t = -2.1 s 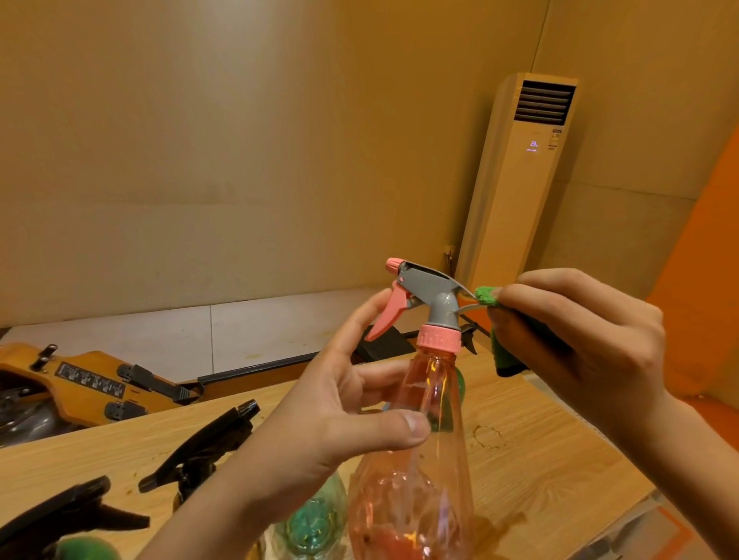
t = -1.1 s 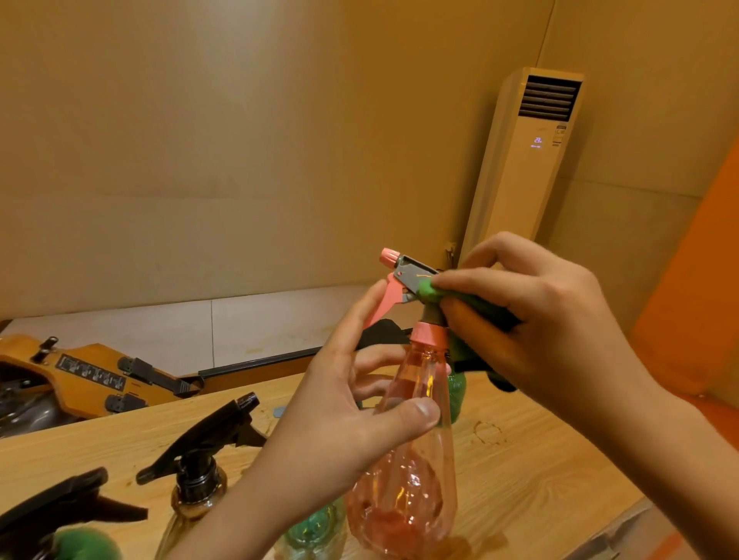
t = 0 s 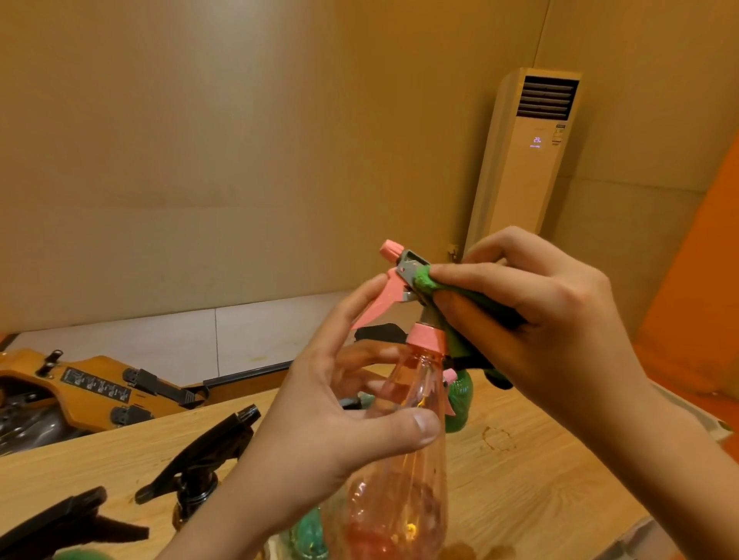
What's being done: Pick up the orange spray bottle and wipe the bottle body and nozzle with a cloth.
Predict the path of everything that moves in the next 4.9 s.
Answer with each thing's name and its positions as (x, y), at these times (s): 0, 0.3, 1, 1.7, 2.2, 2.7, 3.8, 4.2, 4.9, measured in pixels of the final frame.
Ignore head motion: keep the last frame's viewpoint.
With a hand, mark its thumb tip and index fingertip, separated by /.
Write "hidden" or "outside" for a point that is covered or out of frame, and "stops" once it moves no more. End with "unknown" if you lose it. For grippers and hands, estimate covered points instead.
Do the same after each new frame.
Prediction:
orange-pink translucent spray bottle: (408, 410) (417, 422) (401, 408) (398, 399) (414, 413) (415, 415) (418, 403) (420, 408) (424, 377)
green cloth with black trim: (469, 323) (467, 312) (472, 351) (486, 331) (485, 337) (450, 351) (491, 327) (499, 332) (488, 300)
left hand: (448, 449)/(397, 279) (458, 452)/(414, 289) (445, 431)/(381, 267) (431, 429)/(377, 261) (432, 438)/(394, 281) (444, 440)/(412, 293) (428, 413)/(398, 283) (427, 415)/(398, 286) (436, 425)/(436, 317)
right hand: (447, 292)/(437, 269) (447, 276)/(438, 252) (443, 321)/(434, 292) (463, 297)/(460, 272) (459, 297)/(450, 275) (422, 319)/(411, 291) (460, 287)/(452, 265) (450, 287)/(438, 258) (455, 250)/(446, 226)

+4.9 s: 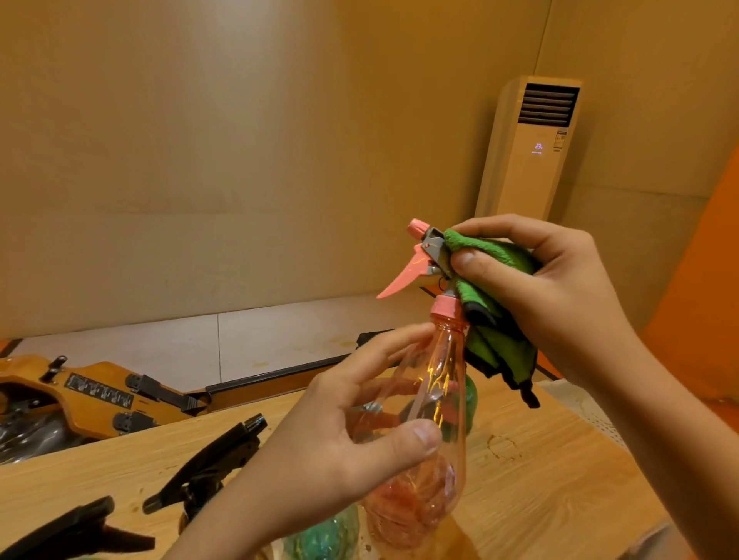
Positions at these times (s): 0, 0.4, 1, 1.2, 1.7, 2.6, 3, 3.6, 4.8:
orange-pink translucent spray bottle: (431, 387) (412, 369) (424, 372) (411, 362) (427, 373) (403, 362) (402, 352) (438, 354) (424, 346)
green cloth with black trim: (494, 309) (509, 312) (493, 362) (487, 395) (504, 364) (490, 406) (483, 407) (519, 383) (492, 351)
left hand: (444, 436)/(443, 327) (424, 425)/(419, 314) (429, 423)/(421, 298) (421, 416)/(412, 295) (449, 433)/(423, 305) (426, 434)/(412, 300) (435, 434)/(409, 296) (440, 420)/(427, 292) (424, 414)/(422, 296)
right hand: (460, 259)/(452, 236) (480, 263)/(491, 249) (458, 323)/(446, 297) (442, 353)/(432, 322) (462, 331)/(450, 300) (450, 365)/(441, 344) (438, 362)/(435, 331) (472, 342)/(475, 315) (451, 313)/(441, 281)

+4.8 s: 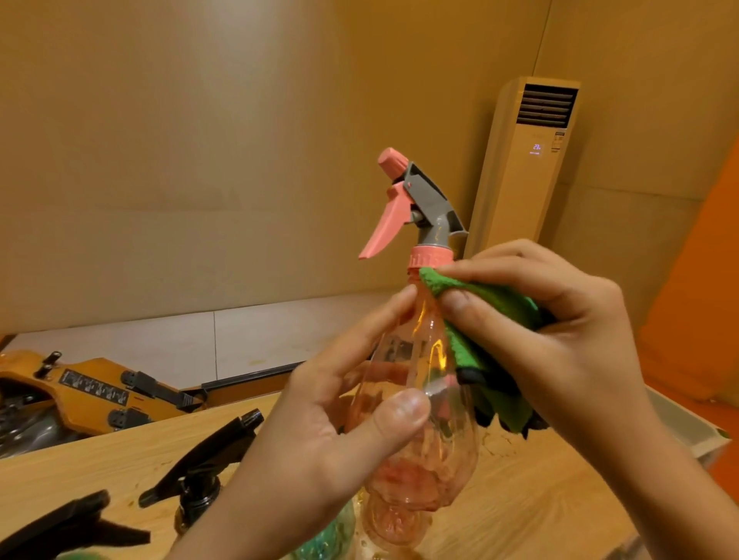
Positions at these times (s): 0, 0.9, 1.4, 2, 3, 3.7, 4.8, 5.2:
orange-pink translucent spray bottle: (420, 341) (394, 332) (396, 323) (422, 334) (403, 330) (386, 315) (408, 335) (399, 326)
green cloth with black trim: (487, 346) (454, 372) (462, 358) (478, 342) (464, 352) (451, 361) (472, 363) (465, 369)
left hand: (420, 407)/(419, 292) (406, 399)/(397, 279) (419, 391)/(387, 267) (420, 416)/(409, 284) (426, 413)/(407, 283) (422, 394)/(387, 269) (441, 449)/(407, 293) (434, 436)/(398, 283)
right hand: (448, 308)/(438, 277) (417, 331)/(410, 300) (424, 318)/(420, 289) (459, 301)/(454, 277) (429, 308)/(428, 279) (422, 321)/(416, 293) (442, 321)/(434, 285) (432, 326)/(428, 291)

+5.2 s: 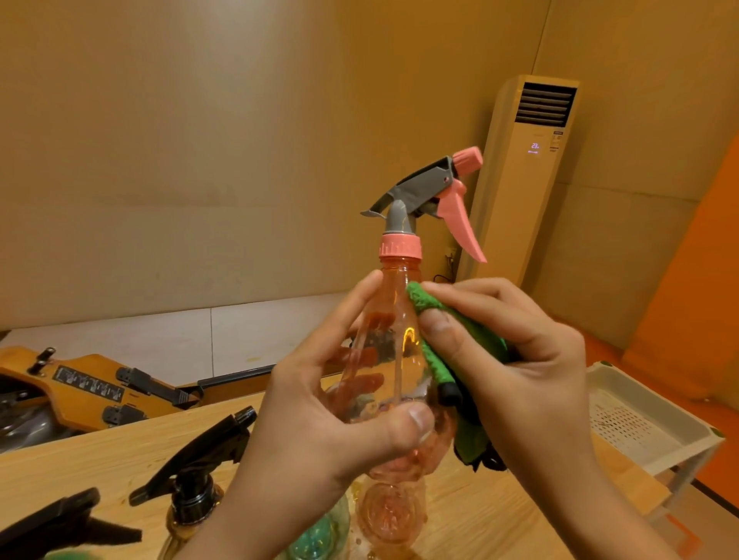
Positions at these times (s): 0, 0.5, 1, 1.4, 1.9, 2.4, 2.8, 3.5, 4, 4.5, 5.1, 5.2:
orange-pink translucent spray bottle: (396, 323) (397, 319) (405, 326) (384, 315) (392, 327) (389, 321) (420, 341) (405, 332) (390, 329) (395, 401) outside outside
green cloth with black trim: (462, 367) (462, 363) (480, 379) (459, 376) (466, 378) (458, 355) (475, 324) (473, 357) (458, 376) (487, 482) outside outside
left hand: (431, 435)/(395, 280) (403, 400)/(393, 275) (420, 415)/(403, 276) (411, 418)/(377, 265) (418, 400)/(396, 273) (411, 401)/(387, 265) (419, 434)/(398, 271) (424, 425)/(402, 265) (410, 412)/(395, 262) (411, 502)/(390, 323) outside/(349, 506) outside/(349, 499)
right hand: (429, 324)/(425, 288) (437, 317)/(427, 289) (444, 330)/(437, 293) (435, 324)/(421, 284) (430, 331)/(423, 295) (417, 303)/(413, 271) (462, 299)/(436, 266) (441, 302)/(429, 271) (427, 316)/(419, 277) (443, 398)/(438, 353) outside/(392, 538) outside/(394, 525)

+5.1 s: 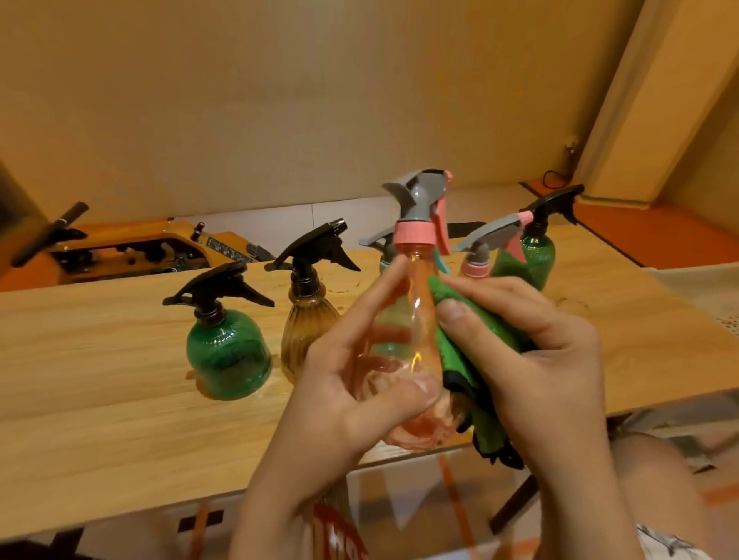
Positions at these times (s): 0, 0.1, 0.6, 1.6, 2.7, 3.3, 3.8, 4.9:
orange-pink translucent spray bottle: (413, 314) (415, 307) (422, 303) (436, 304) (454, 283) (450, 289) (426, 284) (454, 281)
green cloth with black trim: (476, 364) (474, 351) (483, 350) (492, 336) (515, 337) (509, 349) (479, 386) (512, 377)
left hand: (435, 383)/(409, 256) (437, 378)/(410, 255) (432, 368)/(414, 255) (456, 367)/(431, 261) (465, 339)/(428, 248) (467, 348)/(424, 257) (433, 360)/(397, 260) (466, 344)/(428, 250)
right hand: (441, 311)/(441, 278) (446, 307)/(444, 271) (463, 306)/(460, 275) (470, 302)/(471, 270) (499, 290)/(506, 262) (481, 320)/(481, 283) (459, 348)/(453, 303) (522, 334)/(504, 297)

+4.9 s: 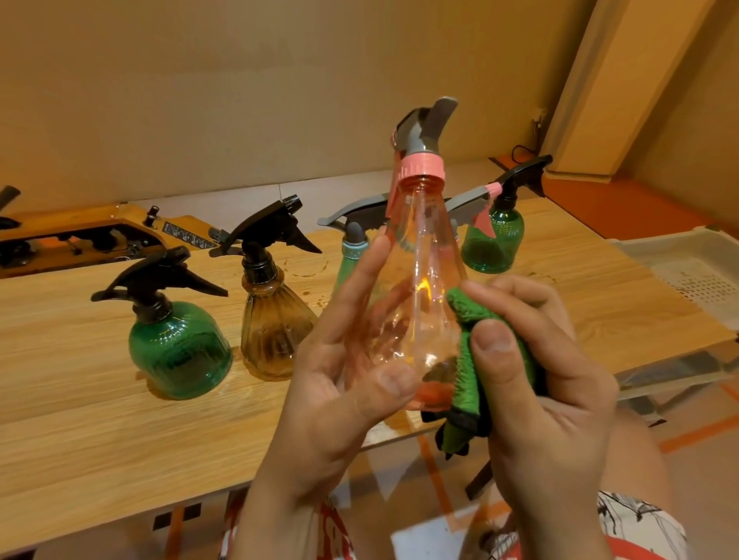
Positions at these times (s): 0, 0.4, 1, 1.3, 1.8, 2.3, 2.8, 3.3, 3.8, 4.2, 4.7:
orange-pink translucent spray bottle: (416, 263) (422, 266) (432, 263) (417, 258) (414, 242) (426, 238) (415, 239) (433, 249) (406, 235) stops
green cloth with black trim: (479, 369) (488, 342) (493, 364) (477, 382) (494, 354) (506, 357) (482, 382) (500, 351) (470, 362) (469, 360) (475, 328)
left hand: (429, 335)/(387, 229) (450, 365)/(412, 245) (458, 362)/(415, 244) (445, 349)/(398, 235) (461, 354)/(403, 229) (442, 336)/(389, 221) (440, 353)/(391, 233) (456, 355)/(412, 243) (430, 340)/(385, 233) (415, 339)/(380, 233) (429, 348)/(396, 239)
right hand: (490, 320)/(470, 280) (451, 307)/(457, 268) (462, 328)/(452, 290) (451, 350)/(451, 301) (479, 320)/(475, 285) (511, 313)/(499, 277) (453, 346)/(449, 306) (476, 312)/(478, 269) (448, 325)/(445, 283) (469, 320)/(462, 282) (441, 291)/(446, 253)

